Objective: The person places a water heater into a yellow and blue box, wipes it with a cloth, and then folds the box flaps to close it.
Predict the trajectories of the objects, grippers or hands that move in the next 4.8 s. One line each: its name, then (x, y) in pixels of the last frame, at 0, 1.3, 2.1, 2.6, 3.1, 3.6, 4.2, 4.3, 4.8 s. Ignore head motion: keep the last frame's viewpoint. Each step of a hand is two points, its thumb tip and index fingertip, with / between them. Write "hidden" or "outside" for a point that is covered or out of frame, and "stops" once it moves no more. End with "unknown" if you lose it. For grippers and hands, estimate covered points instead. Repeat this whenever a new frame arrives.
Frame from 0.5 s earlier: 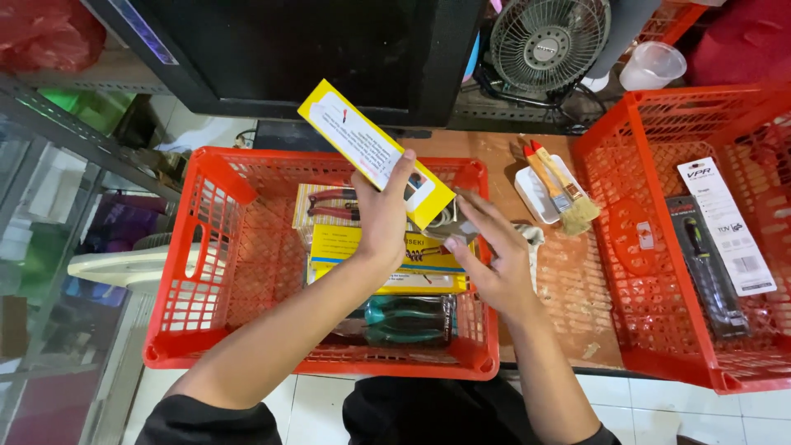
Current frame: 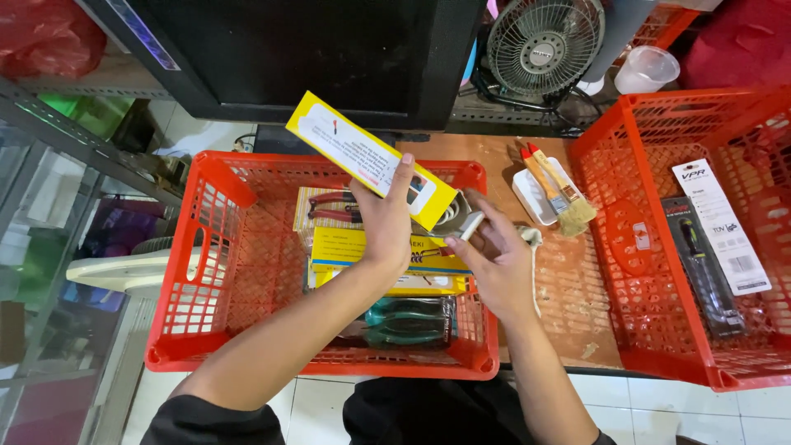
yellow water heater box: (372, 159) (369, 175) (412, 220) stops
left hand: (419, 155)/(375, 164) (417, 169)/(365, 172) (477, 259)/(475, 276) (493, 234)/(504, 186) (490, 227)/(501, 182) (487, 230)/(506, 186) (490, 231)/(509, 196) (493, 231)/(509, 195) (490, 234)/(502, 196)
right hand: (446, 244)/(469, 194) (464, 229)/(471, 182) (498, 221)/(507, 205) (513, 217)/(518, 191) (506, 228)/(517, 184) (504, 217)/(518, 190) (502, 223)/(510, 204) (506, 224)/(512, 204) (491, 224)/(503, 205)

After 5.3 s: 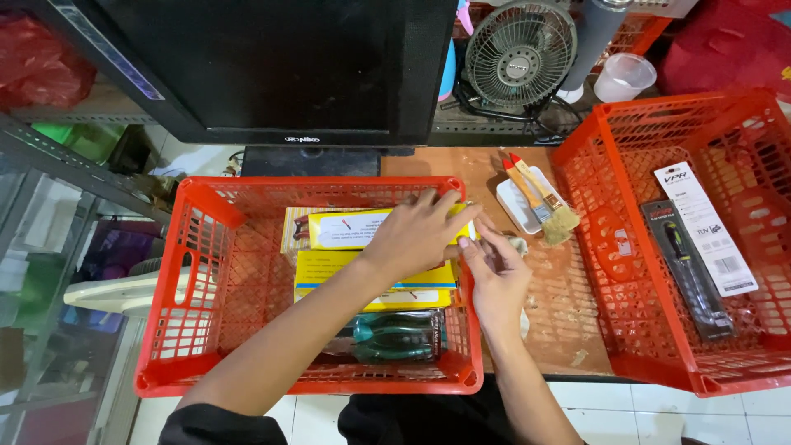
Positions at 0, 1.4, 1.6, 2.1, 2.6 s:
left hand: (462, 243)/(476, 208) (463, 252)/(460, 194) (466, 255)/(462, 195) (472, 259)/(469, 203) (477, 251)/(476, 202)
right hand: (461, 245)/(477, 223) (481, 218)/(478, 201) (476, 212)/(476, 201) (477, 230)/(476, 211) (486, 228)/(483, 203)

